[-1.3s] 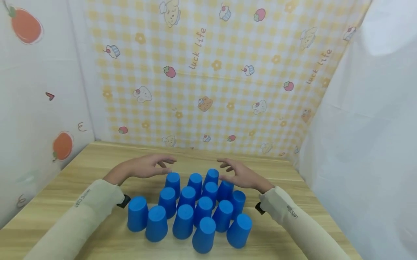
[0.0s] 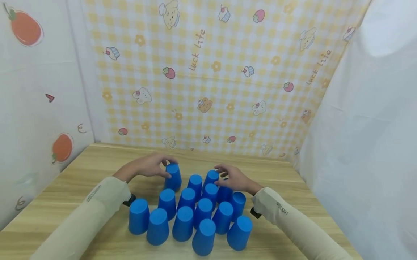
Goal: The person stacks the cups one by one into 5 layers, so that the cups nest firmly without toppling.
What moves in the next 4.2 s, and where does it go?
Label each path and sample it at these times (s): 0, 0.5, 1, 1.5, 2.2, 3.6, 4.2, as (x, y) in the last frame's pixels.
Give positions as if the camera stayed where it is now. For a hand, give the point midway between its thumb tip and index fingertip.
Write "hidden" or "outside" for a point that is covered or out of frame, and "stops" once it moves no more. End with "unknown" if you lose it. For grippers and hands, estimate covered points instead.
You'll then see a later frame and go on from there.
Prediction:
blue plastic cup: (173, 177) (173, 167) (178, 161) (183, 162) (185, 163) stops
left hand: (172, 171) (172, 160) (176, 155) (181, 156) (183, 155) (175, 157) (175, 174)

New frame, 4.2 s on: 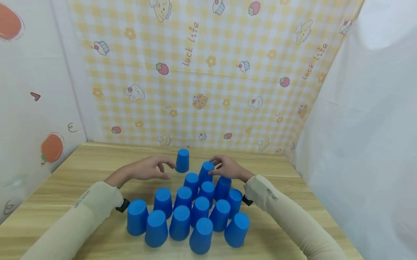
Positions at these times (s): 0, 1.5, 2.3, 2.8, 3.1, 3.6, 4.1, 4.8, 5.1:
blue plastic cup: (207, 173) (202, 161) (204, 159) (202, 160) (200, 161) stops
blue plastic cup: (163, 202) (165, 199) (168, 189) (170, 184) stops
left hand: (170, 173) (166, 194) (169, 183) stops
right hand: (206, 168) (203, 155) (204, 153) (202, 154) (200, 155) stops

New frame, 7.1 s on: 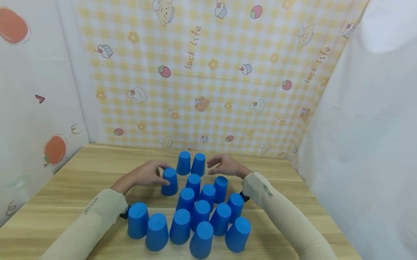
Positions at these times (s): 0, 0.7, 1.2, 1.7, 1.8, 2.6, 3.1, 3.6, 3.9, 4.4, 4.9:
blue plastic cup: (169, 182) (167, 169) (167, 166) (168, 163) stops
blue plastic cup: (194, 185) (194, 185) (194, 185) (194, 185) (194, 185) (193, 184) (196, 182) (200, 177) (200, 175) (205, 175) (211, 172)
left hand: (168, 178) (163, 164) (164, 161) (165, 158) (165, 158) (166, 159) (161, 158) (160, 155) (170, 166) (170, 174) (161, 190)
right hand: (205, 168) (200, 175) (197, 179) (194, 180) (194, 181) (192, 181) (196, 177) (200, 171) (201, 169) (206, 168) (211, 166)

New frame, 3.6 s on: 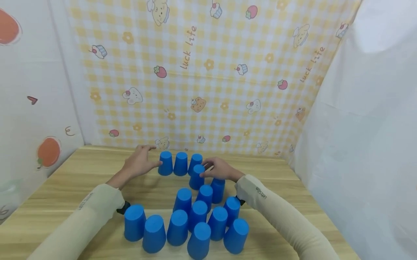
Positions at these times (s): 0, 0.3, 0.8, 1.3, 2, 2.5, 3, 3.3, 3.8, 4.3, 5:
blue plastic cup: (197, 177) (197, 175) (202, 175) (208, 172) (213, 166) stops
blue plastic cup: (135, 222) (135, 222) (135, 222) (135, 222) (135, 222) (134, 224) (135, 223) (135, 221) (137, 215) (141, 210) (145, 199)
left hand: (156, 156) (166, 167) (167, 174) (158, 191) (138, 213) (134, 219) (133, 218) (133, 217) (135, 213) (139, 205) (144, 194)
right hand: (197, 172) (198, 170) (203, 169) (208, 166) (214, 160) (214, 159) (213, 160) (212, 161) (211, 161) (216, 161) (217, 168)

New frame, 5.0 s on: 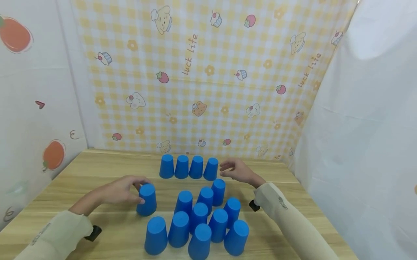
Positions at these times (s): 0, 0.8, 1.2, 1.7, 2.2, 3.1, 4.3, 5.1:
blue plastic cup: (147, 200) (150, 187) (153, 187) (156, 189) (158, 192) (159, 193) (166, 178) (170, 163)
blue plastic cup: (218, 192) (218, 192) (218, 192) (221, 182) (227, 173) (226, 171) stops
left hand: (146, 195) (149, 181) (153, 181) (155, 183) (157, 186) (158, 188) (163, 170) (168, 156)
right hand: (218, 170) (218, 183) (218, 184) (223, 175) (228, 166) (227, 165) (227, 164) (223, 164)

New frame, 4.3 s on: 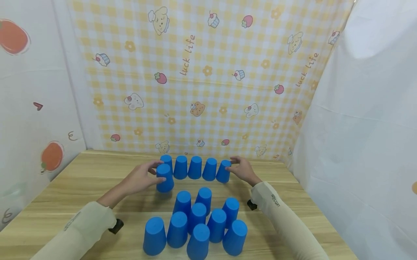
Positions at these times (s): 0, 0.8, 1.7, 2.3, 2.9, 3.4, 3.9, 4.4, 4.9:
blue plastic cup: (164, 178) (168, 164) (172, 150) stops
left hand: (161, 171) (166, 157) (169, 143) (171, 141) (170, 142) (171, 143) (169, 144) (165, 147) (165, 153)
right hand: (226, 164) (222, 164) (205, 188) (204, 193) stops

